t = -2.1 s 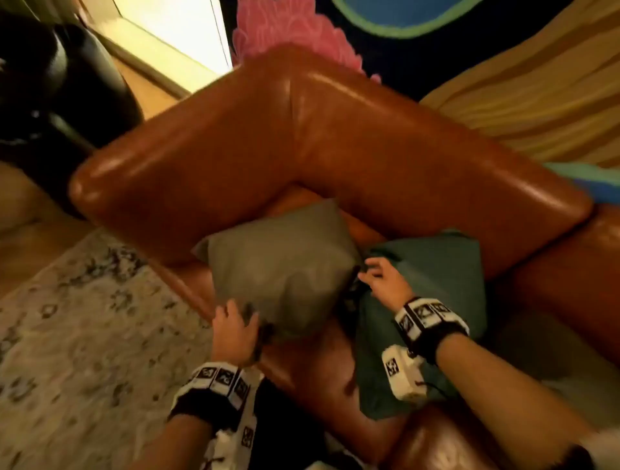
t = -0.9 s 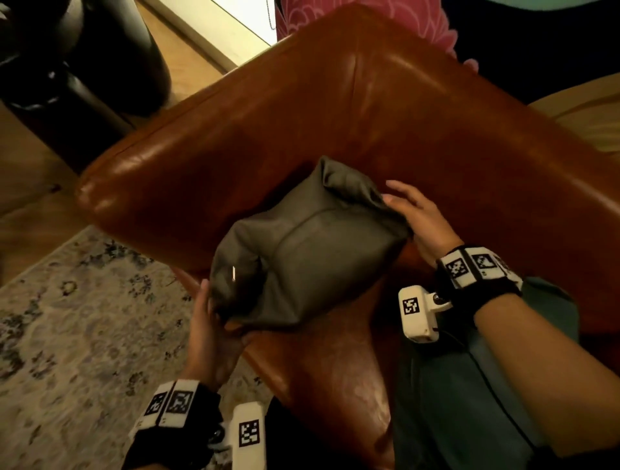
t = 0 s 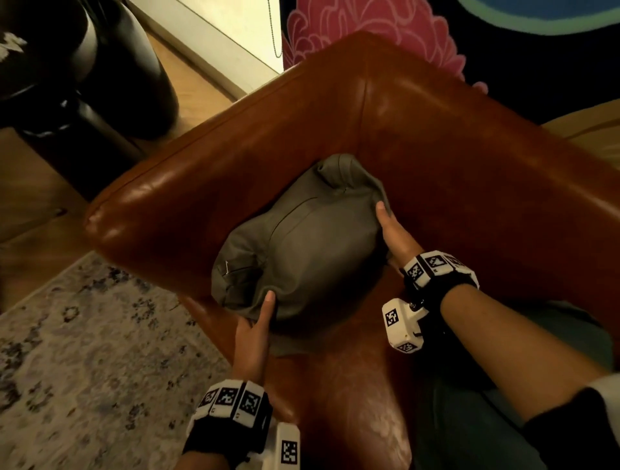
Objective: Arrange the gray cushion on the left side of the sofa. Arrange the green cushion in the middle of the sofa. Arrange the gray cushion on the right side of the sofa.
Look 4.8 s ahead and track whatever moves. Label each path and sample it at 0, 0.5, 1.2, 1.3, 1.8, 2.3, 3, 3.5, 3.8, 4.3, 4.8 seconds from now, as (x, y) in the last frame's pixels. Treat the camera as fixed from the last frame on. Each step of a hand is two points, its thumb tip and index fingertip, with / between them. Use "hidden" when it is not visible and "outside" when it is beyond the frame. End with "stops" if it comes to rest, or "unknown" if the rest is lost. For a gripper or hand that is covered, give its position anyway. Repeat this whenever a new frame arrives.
gray cushion: (305, 250) (290, 238) stops
green cushion: (504, 397) (504, 397) (493, 405) (496, 405) (486, 389) (492, 350) (508, 340) (480, 321) (480, 319) (460, 299) (460, 299)
left hand: (271, 292)/(253, 290) (380, 287)/(375, 277) (479, 325)/(453, 308) (486, 324)/(460, 314) (455, 299)/(447, 280) (453, 308)/(433, 285) (513, 318)/(481, 274) (484, 296)/(451, 261) (489, 304)/(446, 262) outside outside
right hand: (378, 197)/(380, 204) (525, 375)/(522, 372) outside outside outside outside outside outside/(618, 360) outside outside outside

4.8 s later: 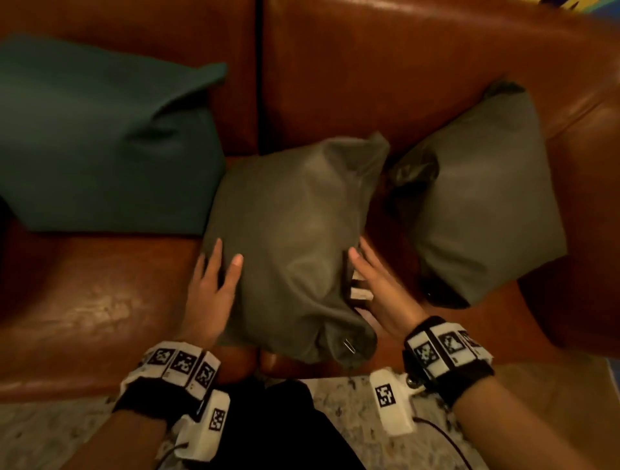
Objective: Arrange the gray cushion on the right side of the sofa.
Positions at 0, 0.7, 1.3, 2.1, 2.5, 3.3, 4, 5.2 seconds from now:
gray cushion: (291, 247) (292, 244) (325, 253) (330, 207) (344, 177) (336, 165) stops
gray cushion: (484, 199) (484, 199) (484, 199) (484, 199) (484, 199) (484, 199) (497, 199) (569, 210)
left hand: (243, 255)/(220, 237) (277, 273)/(245, 227) (273, 330)/(242, 268) (274, 245)/(242, 198) (283, 119)/(271, 121) (348, 79)/(337, 46) (500, 191)/(471, 183) (599, 187)/(540, 162)
right hand: (341, 248)/(344, 236) (369, 145)/(373, 154) (392, 158)/(409, 173) (423, 146)/(415, 166) (449, 120)/(446, 134) (535, 116)/(523, 115) (582, 198)/(572, 201) outside

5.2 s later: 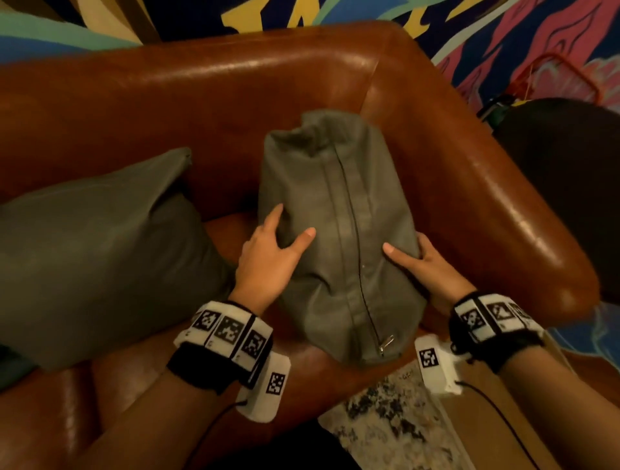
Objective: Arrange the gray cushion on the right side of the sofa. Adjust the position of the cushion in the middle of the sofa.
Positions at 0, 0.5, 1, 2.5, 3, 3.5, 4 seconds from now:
green cushion: (12, 366) (12, 366) (12, 366) (12, 366) (12, 366) (12, 366) outside
gray cushion: (102, 266) (102, 266) (102, 266) (118, 250) (133, 243) (119, 248) (119, 248)
gray cushion: (339, 235) (354, 232) (379, 234) outside stops
left hand: (314, 227)/(282, 204) (343, 261)/(289, 248) (360, 276)/(316, 243) outside outside outside outside
right hand: (384, 243)/(395, 230) (393, 288)/(406, 247) (428, 262)/(448, 246) (124, 232)/(173, 204) (130, 220)/(213, 195) outside outside

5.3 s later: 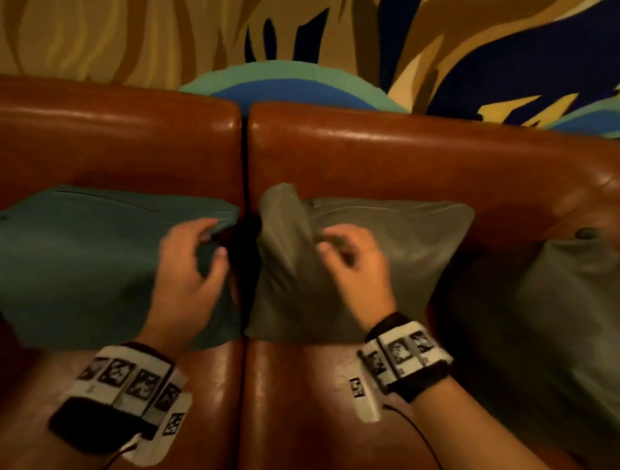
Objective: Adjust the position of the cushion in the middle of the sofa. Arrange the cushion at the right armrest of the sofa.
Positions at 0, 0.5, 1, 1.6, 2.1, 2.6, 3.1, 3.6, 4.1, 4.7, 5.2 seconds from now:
gray cushion: (349, 266) (360, 268) (364, 273) (515, 314) stops
gray cushion: (542, 334) (542, 334) (542, 334) (542, 334) outside outside outside outside outside outside outside
left hand: (222, 249)/(214, 221) (319, 276)/(271, 247) (314, 282)/(267, 255) outside (584, 388)/(549, 339) (590, 283)/(550, 265) (600, 227)/(565, 223) (610, 214)/(581, 227) outside (574, 256)/(546, 239) (582, 254)/(551, 261)
right hand: (322, 245)/(322, 231) (426, 248)/(433, 241) (428, 248)/(427, 241) (449, 390)/(450, 396) outside outside outside outside outside outside outside

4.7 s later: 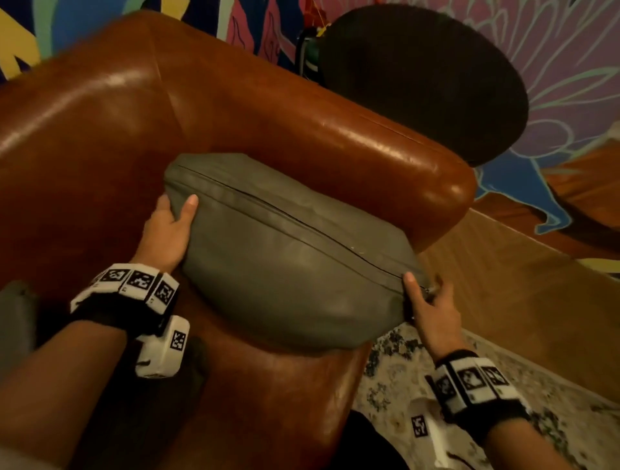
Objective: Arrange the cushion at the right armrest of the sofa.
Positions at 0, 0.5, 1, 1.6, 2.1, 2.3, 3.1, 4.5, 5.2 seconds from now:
gray cushion: (291, 252) (299, 260) (296, 259) (305, 258) (296, 271) (300, 266) (302, 264) (297, 264) (297, 264)
left hand: (194, 196)/(174, 191) (193, 192)/(196, 210) (208, 188)/(196, 194) (196, 139)/(194, 164) (178, 165)/(180, 195) (180, 152)/(172, 175) (177, 164)/(188, 192) (173, 173)/(191, 200) (185, 170)/(191, 193)
right hand: (400, 270)/(421, 272) (423, 282)/(405, 295) (396, 283)/(389, 290) (442, 236)/(433, 258) (441, 265)/(426, 290) (447, 262)/(431, 286) (431, 290)/(410, 311) (448, 297)/(423, 309) (435, 259)/(420, 280)

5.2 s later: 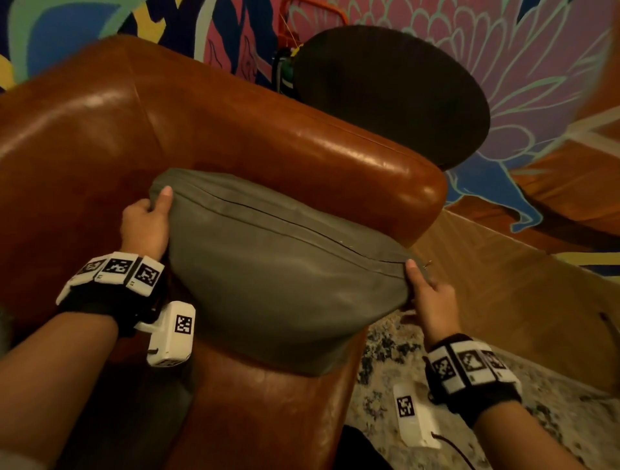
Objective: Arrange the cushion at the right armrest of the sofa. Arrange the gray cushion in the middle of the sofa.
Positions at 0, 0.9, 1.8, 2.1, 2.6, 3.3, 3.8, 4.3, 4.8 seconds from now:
gray cushion: (281, 269) (288, 270) (282, 272) (281, 272) (288, 273) (284, 272) (286, 274) (278, 255) (278, 255)
left hand: (165, 183)/(172, 206) (157, 177)/(170, 203) (155, 191)/(155, 217) (147, 190)/(152, 217) (174, 168)/(165, 190) (139, 173)/(154, 200) (142, 200)/(158, 234) outside outside
right hand: (413, 255)/(401, 277) (421, 252)/(403, 264) (413, 275)/(393, 288) (414, 286)/(395, 304) (417, 254)/(405, 268) (425, 277)/(398, 290) (393, 293)/(383, 302) (258, 398)/(291, 407) outside

